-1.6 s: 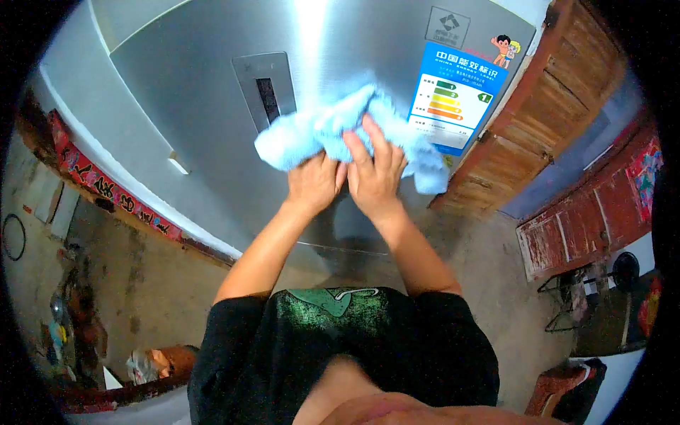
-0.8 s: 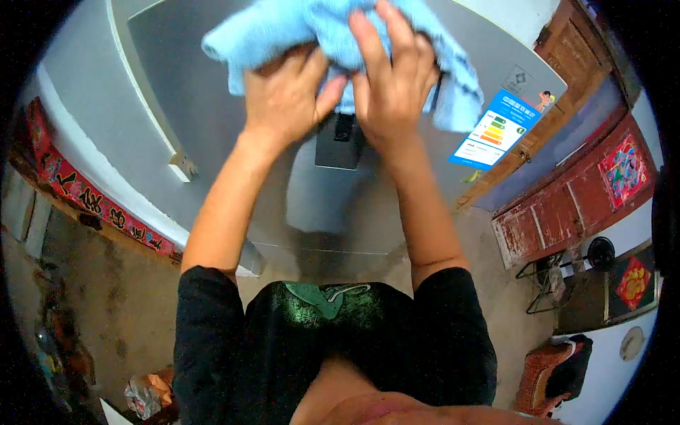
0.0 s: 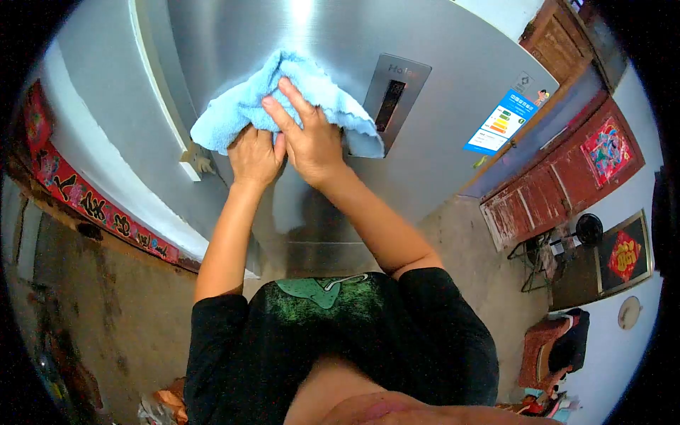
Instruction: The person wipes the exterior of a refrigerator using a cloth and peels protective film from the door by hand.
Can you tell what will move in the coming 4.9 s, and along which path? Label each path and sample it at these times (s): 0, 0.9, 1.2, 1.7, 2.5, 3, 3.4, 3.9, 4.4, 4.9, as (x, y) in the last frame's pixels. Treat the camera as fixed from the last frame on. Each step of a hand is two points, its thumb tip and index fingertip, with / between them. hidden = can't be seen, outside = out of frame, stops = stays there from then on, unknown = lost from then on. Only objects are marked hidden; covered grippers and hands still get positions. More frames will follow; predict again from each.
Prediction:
light blue cloth: (285, 101) (243, 61) (253, 129) (229, 22) (202, 68) outside outside outside (450, 29) (497, 69)
left hand: (285, 130)/(270, 105) (257, 98)/(249, 75) (260, 154)/(251, 134) (189, 40)/(172, 24) (196, 83)/(175, 58) (221, 10)/outside (194, 18)/outside outside (465, 27)/(494, 4) (501, 41)/(516, 27)
right hand: (282, 125)/(263, 102) (258, 85)/(236, 57) (267, 149)/(243, 133) (203, 53)/(176, 22) (212, 90)/(187, 78) outside outside outside (488, 17)/(494, 22) (523, 44)/(526, 41)

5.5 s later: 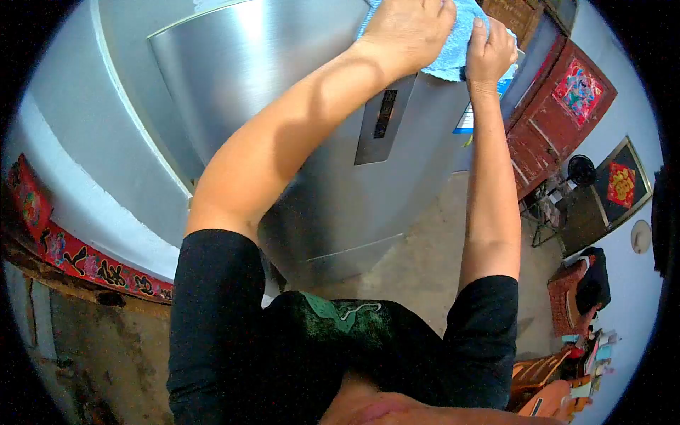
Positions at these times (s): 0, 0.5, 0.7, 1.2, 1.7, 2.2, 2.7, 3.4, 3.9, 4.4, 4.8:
light blue cloth: (448, 42) (326, 38) (275, 41) (242, 29) (363, 29) (449, 53) (479, 54) (294, 40) (256, 98) (271, 167) (247, 131)
left hand: (442, 22)/(441, 13) (306, 6)/outside (248, 11)/outside (217, 18)/outside (344, 4)/outside (466, 30)/(466, 18) (479, 38)/(479, 26) (274, 31)/outside (249, 137)/(238, 110) (259, 197)/(252, 179) (235, 161)/(222, 141)
right hand: (475, 20)/(480, 15) outside outside outside outside (480, 28)/(486, 21) (499, 36)/(499, 26) (317, 19)/outside (275, 123)/(273, 95) (282, 197)/(280, 181) (266, 162)/(256, 140)

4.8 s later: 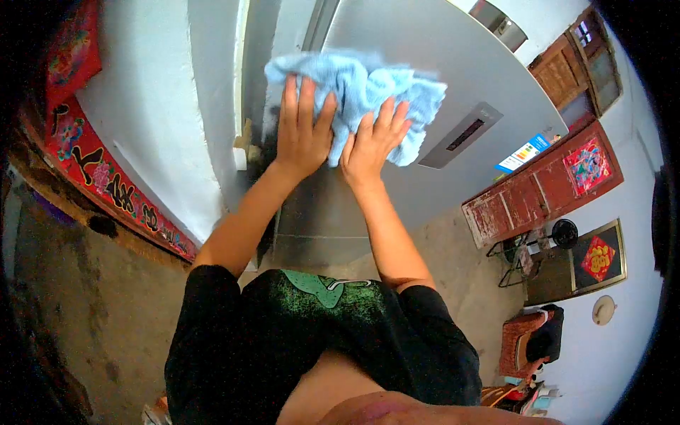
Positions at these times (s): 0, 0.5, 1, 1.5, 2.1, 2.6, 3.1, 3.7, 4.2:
light blue cloth: (356, 96) (371, 69) (343, 111) (328, 148) (363, 79) (349, 109) (335, 125) (366, 81) (384, 115)
left hand: (327, 117)/(333, 93) (329, 43)/outside (303, 128)/(284, 100) (304, 163)/(284, 132) (354, 30)/outside (338, 38)/(316, 20) (318, 130)/(295, 100) (364, 84)/(370, 45) (381, 121)/(390, 89)
right hand: (353, 131)/(363, 108) (370, 50)/(388, 8) (322, 138)/(326, 115) (320, 173)/(318, 154) (370, 60)/(380, 23) (358, 79)/(362, 46) (324, 151)/(325, 135) (369, 114)/(374, 93) (376, 141)/(381, 125)

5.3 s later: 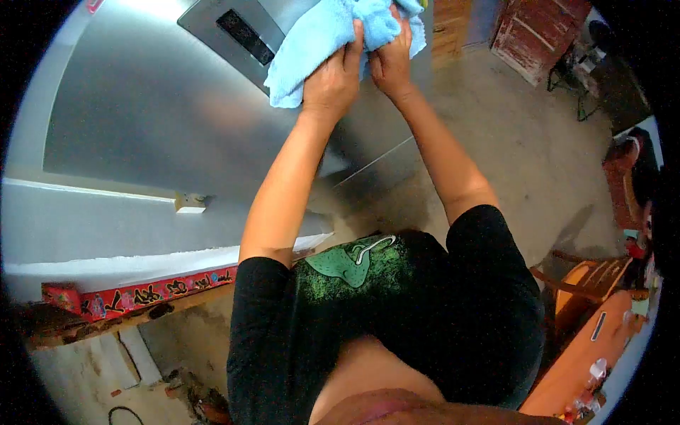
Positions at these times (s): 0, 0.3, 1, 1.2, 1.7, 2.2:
light blue cloth: (340, 37) (335, 64) (211, 141) (215, 149) (240, 154) (234, 171)
left hand: (353, 59)/(356, 24) (348, 83)/(358, 57) (220, 153)/(190, 145) (210, 152)/(175, 148) (250, 161)/(224, 158) (234, 179)/(214, 178)
right hand: (370, 50)/(363, 33) (357, 72)/(352, 51) (238, 142)/(217, 137) (221, 141)/(205, 133) (275, 164)/(256, 157) (275, 171)/(257, 157)

